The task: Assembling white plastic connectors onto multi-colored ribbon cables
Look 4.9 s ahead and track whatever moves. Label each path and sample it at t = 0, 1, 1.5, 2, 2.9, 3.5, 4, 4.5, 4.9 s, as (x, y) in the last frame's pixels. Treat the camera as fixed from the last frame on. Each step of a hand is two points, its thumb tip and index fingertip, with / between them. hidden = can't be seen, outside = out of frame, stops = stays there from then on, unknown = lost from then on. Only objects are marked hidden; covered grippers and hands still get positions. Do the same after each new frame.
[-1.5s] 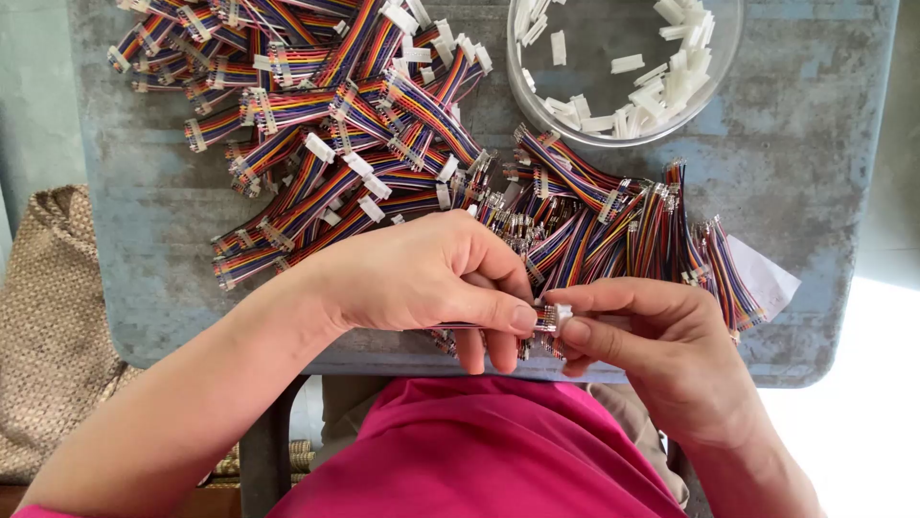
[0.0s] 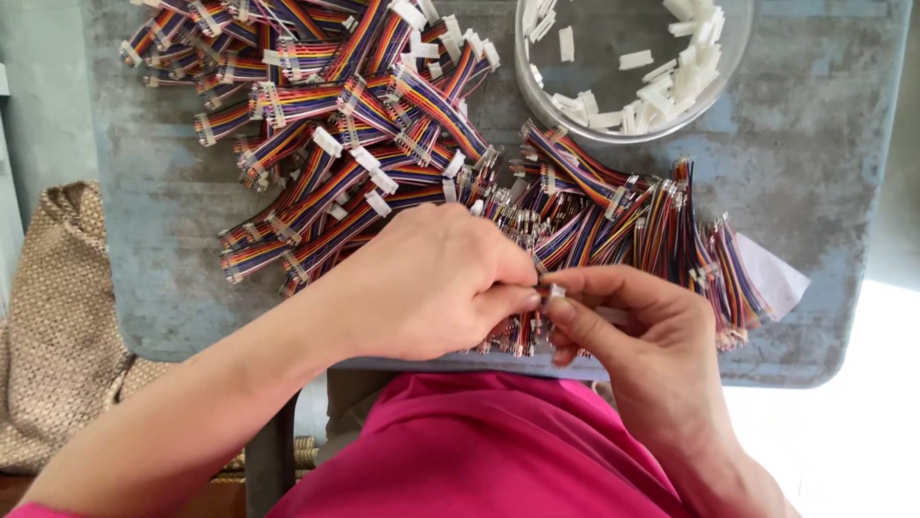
multi-colored ribbon cable: (529, 292) (559, 217) (543, 252) (542, 331) (561, 329) (554, 327) (555, 321) (551, 320) (553, 309)
white plastic connector: (555, 294) hidden hidden hidden hidden (580, 315) (576, 312) (573, 314) (577, 303)
left hand: (529, 294)/(482, 313) (583, 261)/(606, 245) (545, 212)/(592, 203) (608, 299)/(602, 330) (557, 350)/(560, 361) (549, 340)/(537, 363) (551, 327)/(543, 351) (547, 333)/(529, 357) (549, 312)/(528, 339)
right hand: (552, 308)/(548, 284) (554, 320)/(596, 284) (556, 331)/(548, 333) (601, 251)/(585, 267) (570, 297)/(564, 297) (591, 331)/(571, 301) (587, 328)/(572, 297) (588, 328)/(570, 296) (589, 323)/(577, 290)

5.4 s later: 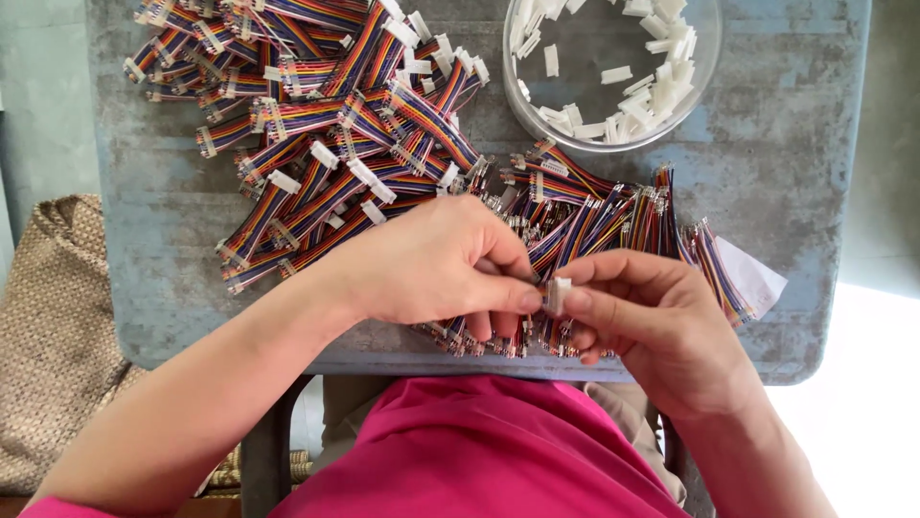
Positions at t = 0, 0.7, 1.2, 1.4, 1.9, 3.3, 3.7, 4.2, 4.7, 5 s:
multi-colored ribbon cable: (540, 296) (544, 282) (542, 280) (540, 283) (551, 283) (543, 266) (545, 252) (540, 254) stops
white plastic connector: (559, 294) (562, 280) (568, 279) (567, 283) (565, 282) (563, 256) (565, 255) (558, 256) (550, 259) (552, 261)
left hand: (539, 304)/(522, 323) (551, 298)/(524, 327) (547, 287)/(530, 321) (553, 278)/(536, 313) (549, 272)/(523, 300) (544, 254)/(529, 262) (535, 253)/(522, 255) (530, 260)/(524, 260) (535, 247)/(530, 252) (539, 267)/(544, 260)
right hand: (573, 306)/(563, 278) (566, 285)/(565, 268) (578, 290)/(572, 267) (575, 292)/(569, 269) (571, 291)/(565, 272) (570, 265)/(565, 247) (575, 264)/(573, 244) (562, 264)/(558, 246) stops

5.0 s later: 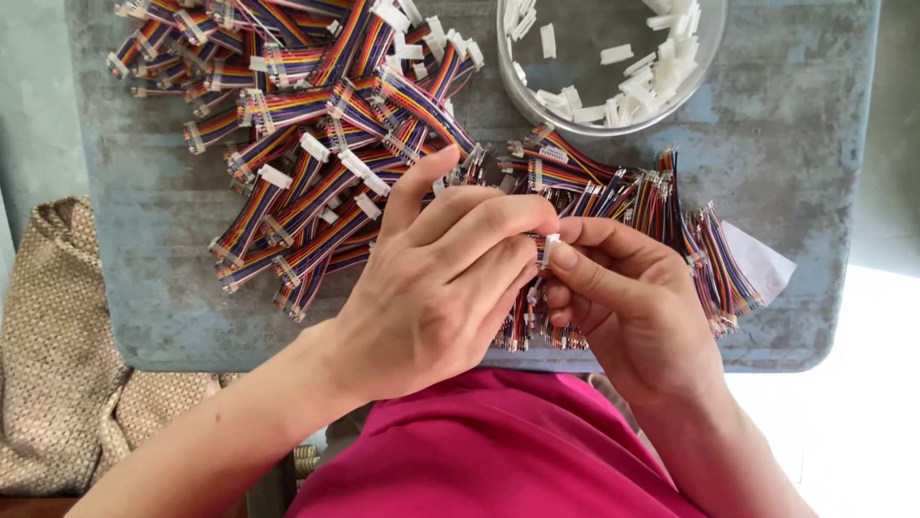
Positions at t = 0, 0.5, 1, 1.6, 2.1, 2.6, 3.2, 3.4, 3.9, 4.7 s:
multi-colored ribbon cable: (536, 248) (538, 242) (294, 178) (315, 191) stops
white plastic connector: (549, 248) (553, 240) (323, 129) (316, 139) stops
multi-colored ribbon cable: hidden hidden hidden (441, 243) (463, 244) (434, 283) (556, 228) (541, 240) (507, 267) (538, 249)
left hand: (533, 253)/(539, 246) (529, 244)/(530, 251) (312, 178)/(291, 150) (453, 272)/(413, 256) (481, 270)/(436, 263) (430, 272)/(423, 291) (518, 262)/(531, 242) (543, 287)/(567, 250) (523, 232)/(556, 220) (528, 253)/(545, 265)
right hand: (559, 253)/(549, 233) (558, 247)/(550, 226) (449, 243)/(456, 206) (477, 195)/(490, 193) (516, 186)/(512, 192) (495, 183)/(500, 183) (526, 308)/(540, 351) (531, 306)/(559, 340) (541, 332)/(519, 323) (571, 219)/(527, 218)

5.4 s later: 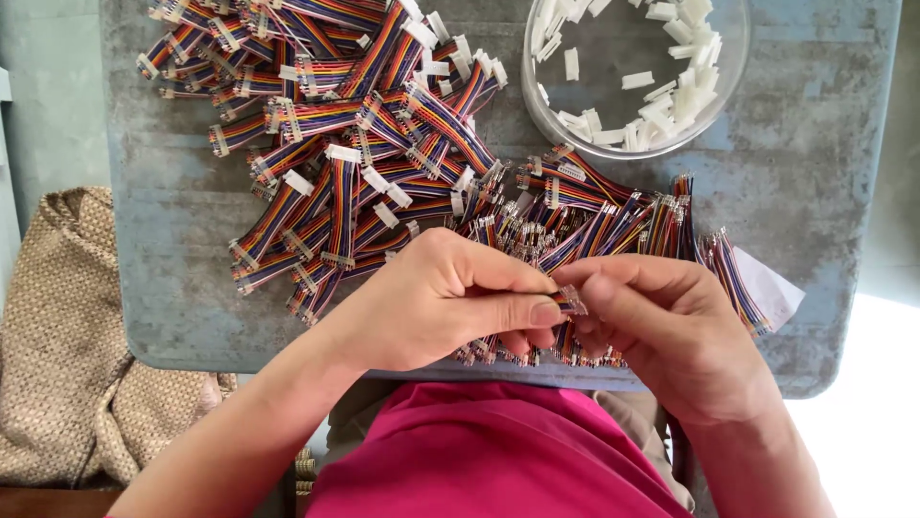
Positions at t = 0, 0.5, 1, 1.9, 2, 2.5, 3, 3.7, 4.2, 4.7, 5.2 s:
multi-colored ribbon cable: (561, 301) (546, 320) (549, 324) (491, 314) (492, 319) (552, 308) (559, 301) (522, 303) (553, 282) (548, 284) (551, 267)
white plastic connector: hidden (572, 310) (571, 309) (569, 302) (570, 307) (573, 303) (570, 290) (568, 290) (575, 276) (564, 284) (567, 268)
left hand: (558, 319)/(561, 334) (546, 333)/(536, 353) (546, 332)/(533, 356) (553, 322)/(537, 338) (553, 326)/(531, 342) (555, 323)/(539, 334) (564, 316)/(544, 340) (537, 287)/(540, 317) (557, 291)/(535, 320) (543, 295)/(488, 316) (545, 274)/(499, 286)
right hand: (593, 287)/(560, 277) (582, 324)/(562, 297) (582, 324)/(563, 296) (577, 319)/(562, 290) (581, 319)/(563, 294) (582, 315)/(569, 290) (570, 300)/(565, 283) (574, 302)/(565, 281) (575, 290)/(571, 271) (564, 297)/(560, 277) (565, 280)/(564, 262)

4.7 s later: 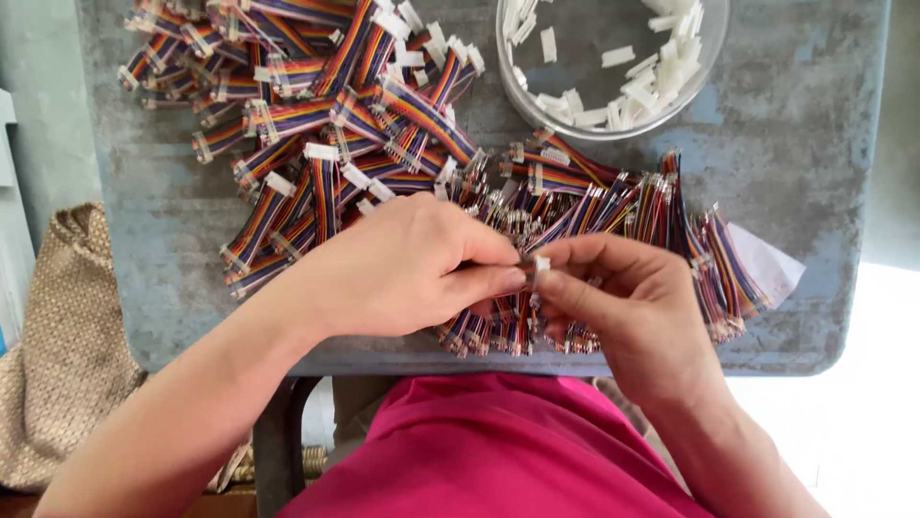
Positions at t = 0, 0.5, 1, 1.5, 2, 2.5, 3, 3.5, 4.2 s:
multi-colored ribbon cable: (523, 268) (524, 250) (529, 241) (524, 243) (520, 245) (296, 184) (290, 205) stops
white plastic connector: (540, 268) (542, 250) (556, 242) (545, 243) (535, 245) (326, 147) (315, 160) stops
multi-colored ribbon cable: hidden hidden hidden hidden hidden (480, 265) (533, 270) (527, 251) (519, 305)
left hand: (519, 279)/(464, 303) (520, 258)/(475, 273) (513, 250)/(505, 262) (516, 256)/(511, 269) (511, 258)/(503, 269) (313, 167)/(291, 170) (520, 287)/(565, 254) (555, 286)/(582, 270) (566, 288)/(544, 324)
right hand: (542, 280)/(538, 261) (541, 263)/(540, 245) (564, 255)/(558, 233) (549, 254)/(543, 235) (538, 257)/(532, 237) (512, 300)/(528, 308) (571, 296)/(572, 322) (551, 297)/(565, 366) (566, 248)/(549, 278)

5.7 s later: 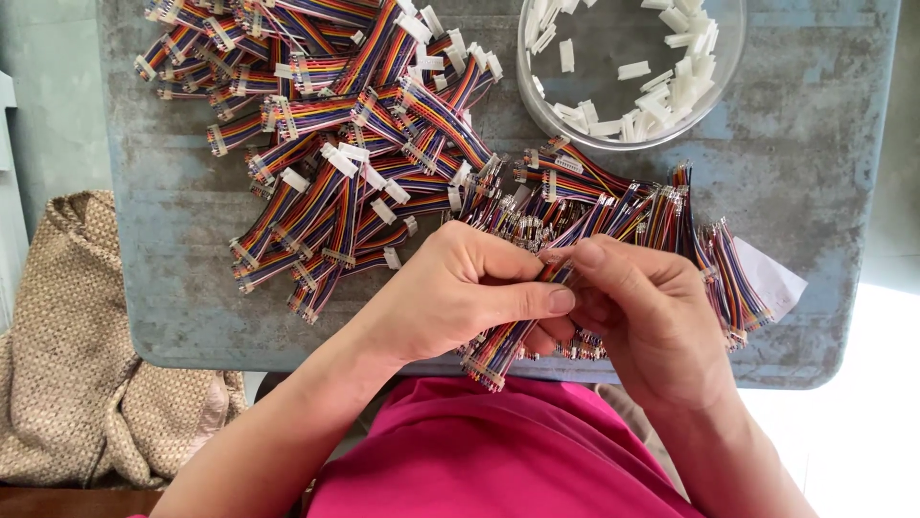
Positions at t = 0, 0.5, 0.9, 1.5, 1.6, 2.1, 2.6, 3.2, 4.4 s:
multi-colored ribbon cable: (520, 319) (512, 330) (514, 324) (553, 254) (552, 260) (557, 291) (554, 320) (540, 311) (537, 311)
white plastic connector: hidden hidden hidden (602, 256) (596, 257) (565, 280) (556, 299) stops
left hand: (568, 302)/(560, 319) (563, 309)/(569, 321) (572, 285)/(576, 317) (550, 267)/(568, 269) (549, 273)/(567, 279) (552, 305)/(558, 321) (541, 333)/(558, 332) (533, 322)/(532, 340) (532, 323)/(509, 344)
right hand: (584, 251)/(550, 260) (570, 260)/(534, 257) (578, 243)/(549, 256) (594, 273)/(597, 242) (594, 273)/(583, 241) (576, 299)/(565, 270) (563, 333)/(562, 306) (573, 315)/(552, 288) (571, 320)/(553, 292)

